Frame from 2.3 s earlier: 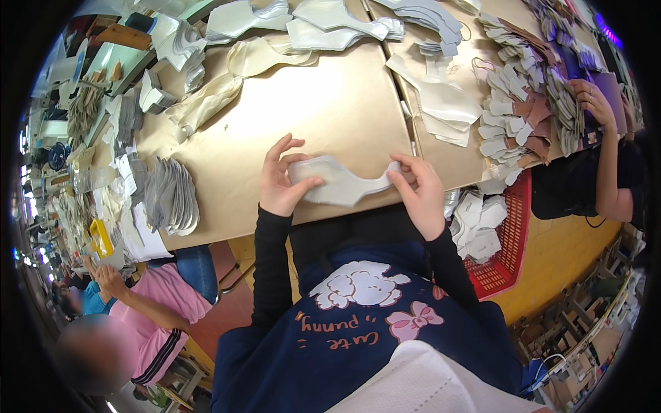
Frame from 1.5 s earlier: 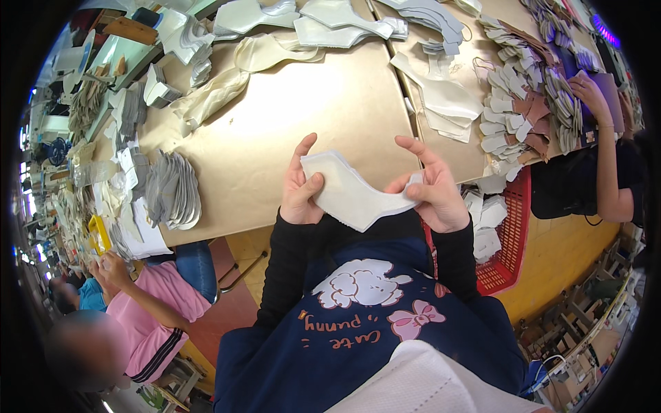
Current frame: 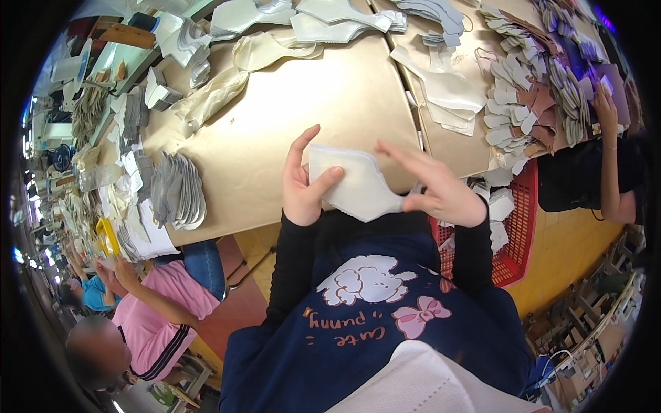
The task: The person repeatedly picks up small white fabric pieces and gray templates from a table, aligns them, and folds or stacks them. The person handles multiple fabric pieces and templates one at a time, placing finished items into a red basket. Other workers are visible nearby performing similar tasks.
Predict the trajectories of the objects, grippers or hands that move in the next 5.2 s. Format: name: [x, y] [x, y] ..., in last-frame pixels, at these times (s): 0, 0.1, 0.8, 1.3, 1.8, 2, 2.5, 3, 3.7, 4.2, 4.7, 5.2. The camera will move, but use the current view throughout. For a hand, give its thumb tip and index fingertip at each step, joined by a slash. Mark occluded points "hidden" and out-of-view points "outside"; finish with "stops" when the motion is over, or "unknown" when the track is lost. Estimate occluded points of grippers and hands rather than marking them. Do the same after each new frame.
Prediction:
white-lined gray fabric piece: [356, 186] [362, 182] [339, 161] [332, 160] [350, 171] [361, 171] [374, 182] [372, 180] [380, 175] [378, 179] [373, 182] [391, 190]
left hand: [339, 168]/[314, 127] [355, 176]/[325, 131] [305, 159]/[280, 132] [362, 182]/[368, 155] [358, 181]/[365, 147] [359, 184]/[357, 146] [374, 194]/[371, 167] [369, 183]/[365, 182] [374, 183]/[371, 179] [374, 181]/[371, 179] [368, 184]/[370, 188] [387, 198]/[380, 201]
right hand: [392, 207]/[381, 148] [382, 189]/[384, 136] [405, 150]/[408, 126] [393, 176]/[381, 149] [397, 167]/[393, 138] [394, 173]/[386, 151] [394, 170]/[385, 172] [376, 175]/[382, 175] [396, 170]/[389, 182] [387, 169]/[388, 177] [384, 180]/[392, 182] [397, 164]/[396, 182]

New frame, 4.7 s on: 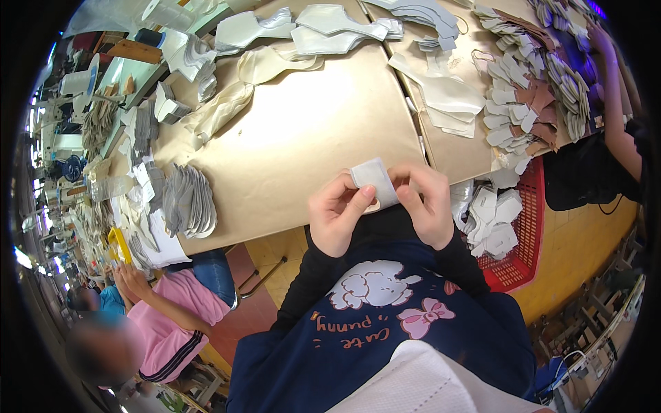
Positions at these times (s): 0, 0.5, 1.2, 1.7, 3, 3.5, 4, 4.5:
white-lined gray fabric piece: [376, 188] [393, 194] [397, 214] [320, 72] [338, 33] hidden hidden hidden
stack of white-lined fabric pieces: [333, 32] [333, 32] [333, 32] [333, 32] [337, 41] [334, 37] [334, 111] [333, 110]
left hand: [370, 190]/[372, 193] [390, 202]/[383, 205] [393, 212]/[385, 209] [257, 127]/[241, 112] [295, 106]/[296, 100] [291, 105]/[293, 99] [340, 134]/[307, 87] [336, 126]/[314, 102]
right hand: [385, 185]/[393, 186] [397, 168]/[397, 186] [409, 171]/[410, 170] [403, 47]/[400, 34] [374, 40]/[361, 19] [356, 44]/[362, 20] [357, 118]/[334, 82] [350, 125]/[324, 98]

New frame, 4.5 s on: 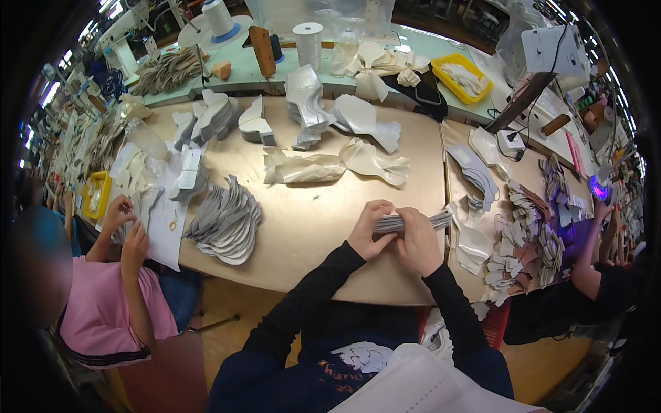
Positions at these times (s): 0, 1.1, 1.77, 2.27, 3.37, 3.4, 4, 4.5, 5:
stack of white-lined fabric pieces: [401, 222] [378, 82] [345, 111] [353, 108] [362, 117] stops
stack of gray fabric pieces: [474, 173] [474, 173] [474, 173] [474, 173] [488, 161] [496, 153] [394, 215] [389, 217] [395, 224]
left hand: [392, 234]/[391, 209] [386, 211]/[392, 195] [386, 214]/[392, 201] [384, 213]/[390, 199] [365, 199]/[371, 187] [366, 199]/[372, 187] [380, 206]/[390, 190] [361, 188]/[383, 190] [394, 221]/[387, 182]
right hand: [401, 237]/[399, 210] [393, 86]/[401, 66] [335, 70]/[341, 49] [353, 82]/[356, 68] [485, 171]/[492, 159] [491, 167]/[496, 157] [368, 252]/[396, 213] [399, 233]/[433, 199] [405, 232]/[423, 207]

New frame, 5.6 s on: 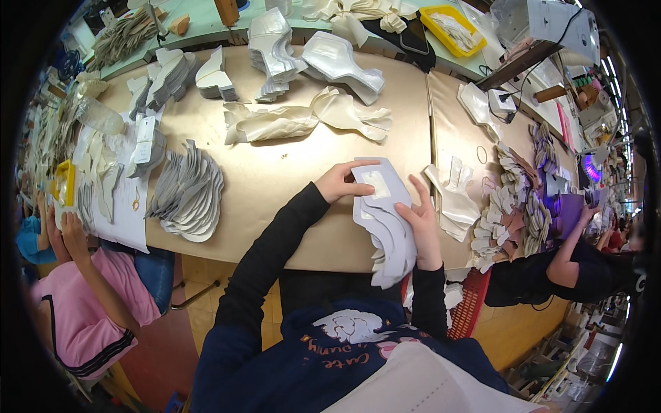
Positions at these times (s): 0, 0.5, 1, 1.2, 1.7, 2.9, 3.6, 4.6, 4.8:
gray fabric piece with patch: [380, 196] [374, 186] [382, 190] [389, 196] [399, 215] [334, 209] stops
gray fabric piece with patch: hidden hidden hidden hidden hidden [377, 203] [380, 204] [395, 207] [392, 209]
left hand: [371, 194]/[377, 164] [360, 182]/[365, 174] [366, 198]/[364, 193] [370, 207]/[366, 202] [375, 231]/[372, 227] [273, 196]/[264, 180] [379, 223]/[360, 186] [384, 228]/[382, 218] [387, 229]/[385, 219]
right hand: [396, 204]/[403, 179] [376, 198]/[379, 186] [376, 198]/[379, 190] [380, 202]/[383, 195] [386, 225]/[387, 219] [456, 215]/[460, 213] [386, 224]/[387, 206] [396, 222]/[399, 218] [395, 223]/[399, 220]

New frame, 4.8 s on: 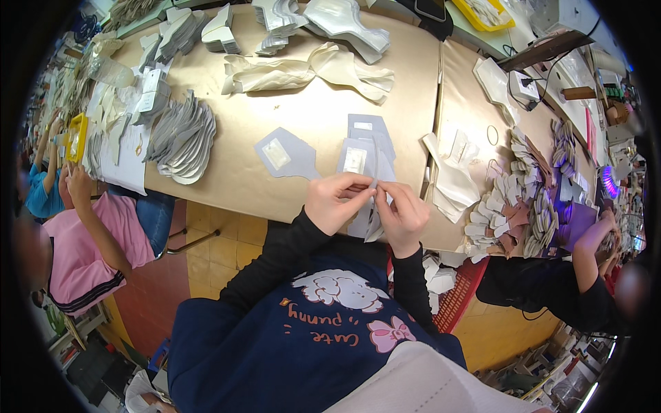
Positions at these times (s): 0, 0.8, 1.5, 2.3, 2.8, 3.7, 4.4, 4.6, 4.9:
gray fabric piece with patch: [376, 170] [348, 183] [277, 201] stops
gray fabric piece with patch: [354, 163] [354, 163] [354, 163] [371, 172] [365, 186] [289, 163] stops
left hand: [369, 192]/[369, 182] [314, 187]/[313, 177] [355, 186]/[342, 161] [363, 190]/[365, 181] [342, 195]/[344, 185] [363, 198]/[345, 181] [369, 193]/[365, 188] [367, 193]/[365, 189] [372, 194]/[369, 191]
right hand: [381, 187]/[384, 184] [436, 177]/[430, 177] [392, 187]/[390, 191] [376, 187]/[379, 178] [385, 188]/[386, 183] [413, 187]/[409, 186] [377, 190]/[378, 179] [376, 194]/[376, 183] [384, 188]/[384, 185]

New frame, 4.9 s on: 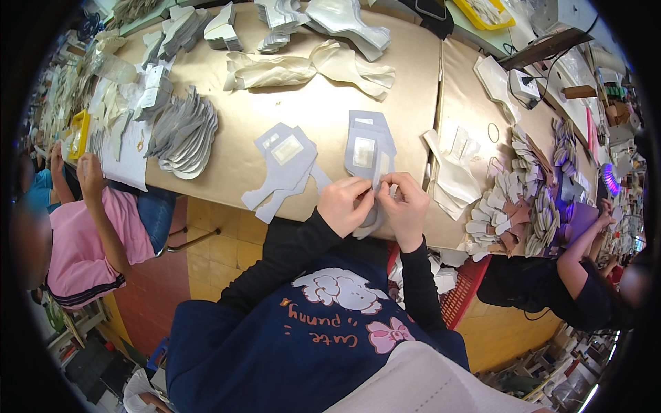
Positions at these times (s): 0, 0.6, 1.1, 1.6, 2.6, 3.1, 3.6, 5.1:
gray fabric piece with patch: [380, 173] [346, 178] [291, 152] stops
gray fabric piece with patch: hidden [374, 183] [372, 184] [372, 180] [384, 198] [365, 195] [290, 166] [318, 165]
gray fabric piece with patch: hidden hidden [369, 153] [369, 153] [369, 153] [369, 153] [369, 153] [398, 190]
left hand: [373, 190]/[370, 187] [324, 173]/[322, 172] [351, 188]/[349, 186] [367, 194]/[370, 190] [362, 207]/[363, 205] [345, 208]/[348, 204] [288, 162]/[278, 144] [365, 203]/[366, 197]
right hand: [384, 184]/[385, 181] [476, 184]/[469, 182] [414, 190]/[411, 193] [379, 192]/[380, 188] [417, 184]/[416, 180] [374, 199]/[374, 195] [449, 194]/[456, 193] [425, 186]/[418, 188]

